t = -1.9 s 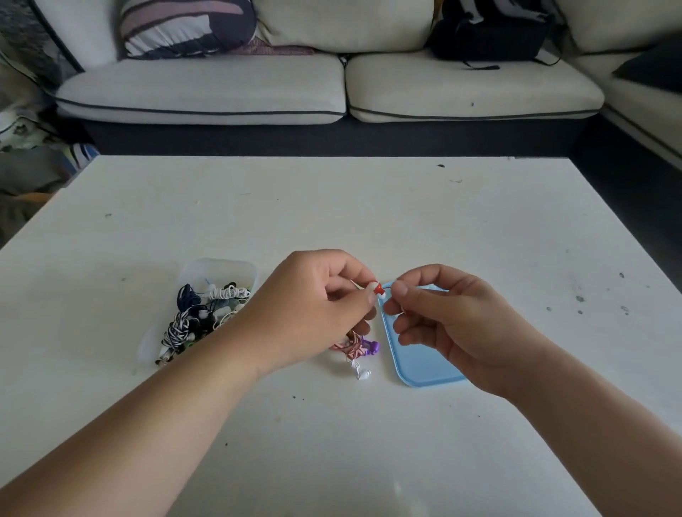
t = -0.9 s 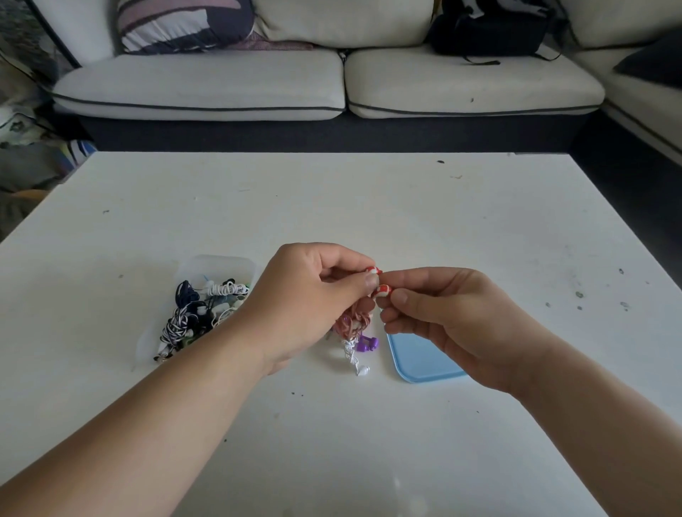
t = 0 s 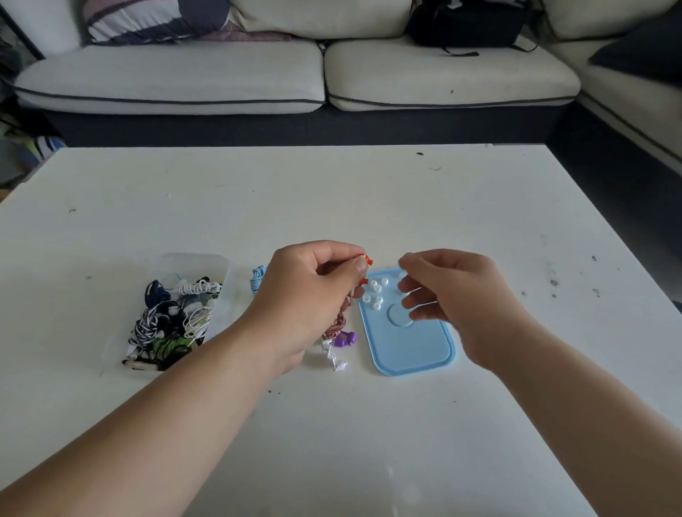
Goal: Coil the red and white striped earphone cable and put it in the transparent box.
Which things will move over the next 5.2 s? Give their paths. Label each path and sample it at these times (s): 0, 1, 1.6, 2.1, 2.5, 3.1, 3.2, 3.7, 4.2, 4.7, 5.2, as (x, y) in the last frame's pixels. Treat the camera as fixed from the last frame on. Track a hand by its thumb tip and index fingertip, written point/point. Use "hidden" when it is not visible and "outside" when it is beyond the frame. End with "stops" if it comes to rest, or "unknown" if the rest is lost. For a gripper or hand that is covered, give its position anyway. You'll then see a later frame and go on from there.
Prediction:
red and white striped earphones: (338, 319) (307, 321) (314, 325) (313, 317) (323, 310) (327, 305) (327, 304) (348, 271) (350, 270) (348, 273) (350, 279)
white silicone ear tip: hidden hidden hidden (370, 261) (364, 252) (365, 252) (365, 253) (363, 249) (363, 245) (363, 251) (361, 256)
left hand: (358, 261)/(366, 256) (329, 267)/(335, 266) (340, 266)/(343, 260) (334, 259)/(344, 252) (344, 252)/(355, 245) (341, 253)/(353, 247) (343, 254)/(355, 247) (343, 250)/(352, 244) (344, 250)/(351, 242) (343, 251)/(354, 245) (348, 256)/(355, 256)
right hand: (409, 264)/(403, 273) (396, 299)/(389, 308) (405, 295)/(399, 294) (379, 262)/(370, 256) (371, 256)/(358, 255) (374, 256)/(358, 254) (375, 256)/(359, 253) (368, 256)/(352, 257) (371, 255)/(355, 254) (372, 259)/(353, 257) (369, 264)/(355, 262)

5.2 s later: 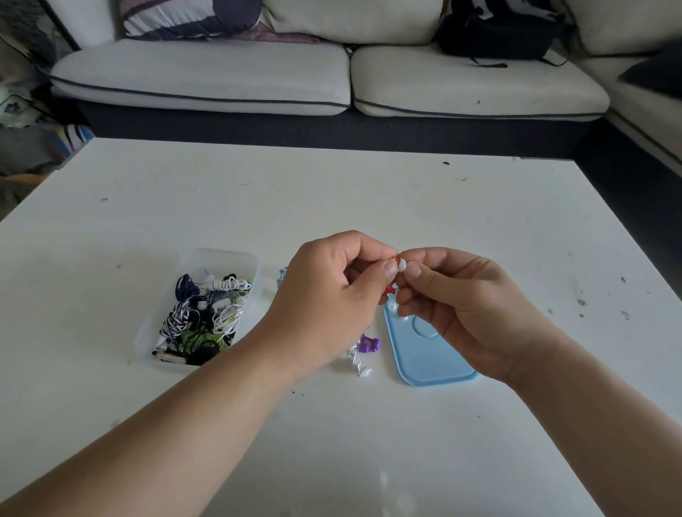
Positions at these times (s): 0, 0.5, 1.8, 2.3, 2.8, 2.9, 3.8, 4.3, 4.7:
red and white striped earphones: (390, 288) (391, 290) (356, 344) (354, 340) (389, 293) (388, 294) (393, 277) (386, 289) (364, 332)
left hand: (390, 265)/(396, 265) (386, 269)/(402, 269) (377, 276)/(393, 282) (379, 272)/(390, 279) (383, 268)/(397, 271) (383, 268)/(392, 271) (382, 265)/(394, 262) (379, 266)/(391, 263) (385, 267)/(403, 270)

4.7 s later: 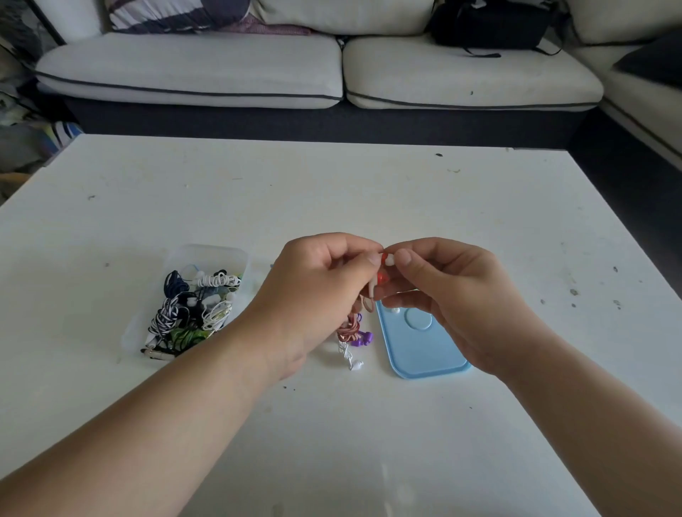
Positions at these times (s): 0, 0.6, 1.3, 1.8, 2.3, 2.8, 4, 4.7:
red and white striped earphones: (352, 324) (343, 317) (329, 307) (342, 307) (344, 306) (347, 307) (348, 315) (336, 320)
white silicone ear tip: (390, 259) (372, 264) (360, 247) (382, 251) (381, 252) (386, 253) (384, 257) (372, 268)
white silicone ear tip: hidden hidden (385, 259) (391, 257) (391, 259) (394, 261) (388, 267) (376, 279)
left hand: (373, 258)/(390, 261) (371, 281)/(358, 247) (359, 266)/(346, 233) (379, 264)/(368, 229) (378, 265)/(368, 230) (383, 265)/(373, 235) (385, 272)/(369, 251) (373, 286)/(361, 263)
right hand: (401, 258)/(387, 263) (408, 305)/(405, 313) (392, 266)/(383, 262) (401, 265)/(385, 261) (403, 264)/(383, 262) (402, 265)/(382, 263) (398, 269)/(389, 271) (384, 287)/(377, 281)

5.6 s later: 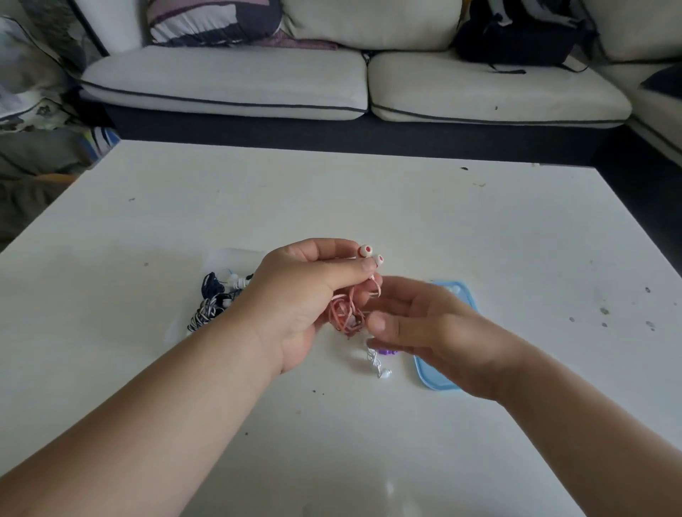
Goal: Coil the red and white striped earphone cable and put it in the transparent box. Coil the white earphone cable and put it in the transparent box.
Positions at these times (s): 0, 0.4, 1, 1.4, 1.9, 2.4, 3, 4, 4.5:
red and white striped earphones: (347, 311) (308, 302) (226, 269) (265, 272) (262, 268) (244, 270) stops
white earphones: (376, 361) (376, 361) (376, 361) (376, 361) (376, 361) (374, 352) (367, 313) (391, 274) (406, 282)
white silicone ear tip: (367, 250) (295, 256) (207, 262) hidden hidden hidden hidden hidden hidden
left hand: (379, 267)/(365, 253) (304, 273)/(304, 258) (217, 272)/(208, 250) (246, 272)/(250, 244) (228, 291)/(235, 295) (365, 328)/(363, 335) (366, 289)/(371, 295) (384, 254)/(392, 235) (438, 281)/(440, 277)
right hand: (369, 327)/(350, 295) (318, 319)/(321, 317) (296, 296)/(289, 285) (287, 302)/(272, 296) (328, 293)/(313, 289) (421, 306)/(408, 296) (389, 363)/(388, 354) (433, 275)/(420, 273) (449, 267)/(427, 262)

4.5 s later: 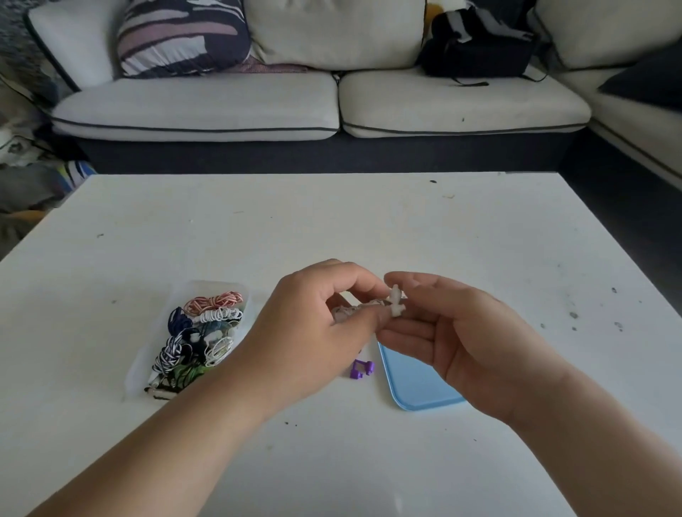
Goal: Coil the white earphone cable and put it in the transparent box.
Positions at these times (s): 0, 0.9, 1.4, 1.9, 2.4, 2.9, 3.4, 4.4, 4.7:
white earphones: (364, 308) (366, 300) (363, 301) (362, 330) (357, 331) (347, 327) (324, 328) (369, 295) (369, 296)
left hand: (389, 308)/(390, 306) (372, 290)/(387, 282) (372, 292)/(378, 277) (372, 287)/(380, 282) (372, 291)/(381, 283) (360, 295)/(365, 289) (337, 297)/(343, 294) (364, 276)/(374, 267) (366, 279)/(374, 270)
right hand: (404, 292)/(383, 287) (392, 302)/(376, 306) (394, 304)/(376, 301) (384, 316)/(377, 319) (380, 312)/(378, 318) (393, 325)/(388, 326) (398, 335)/(397, 348) (391, 289)/(374, 286) (394, 283)/(380, 283)

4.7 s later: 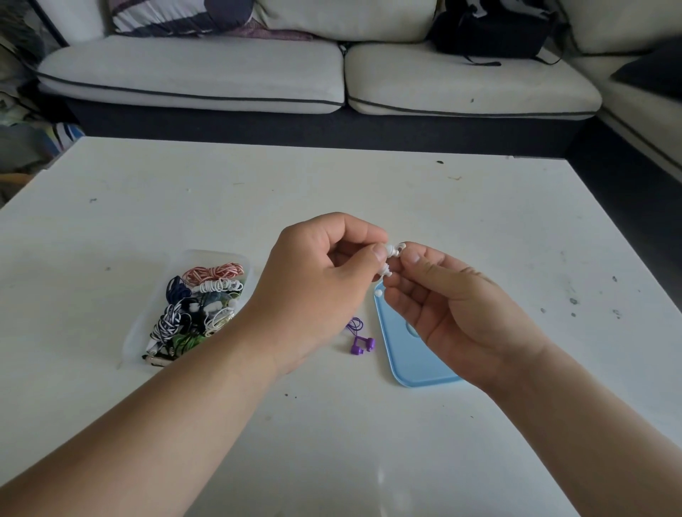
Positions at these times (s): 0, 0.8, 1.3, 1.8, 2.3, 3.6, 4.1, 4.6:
white earphones: (383, 268) (382, 260) (369, 275) (367, 293) (345, 295) (370, 284) (349, 286) (350, 283)
white silicone ear tip: (402, 246) (394, 244) (392, 240) (396, 251) (370, 258) (390, 244) hidden hidden
left hand: (378, 251)/(387, 242) (375, 242)/(383, 236) (372, 242)/(380, 235) (381, 252)/(386, 246) (359, 258)/(363, 256) (380, 243)/(377, 239) (359, 245)/(365, 233) (359, 248)/(364, 243)
right hand: (406, 257)/(392, 257) (405, 257)/(386, 256) (414, 247)/(395, 250) (407, 255)/(394, 259) (408, 297)/(402, 306) (451, 255)/(448, 247) (445, 258)/(444, 255) (452, 255)/(455, 252)

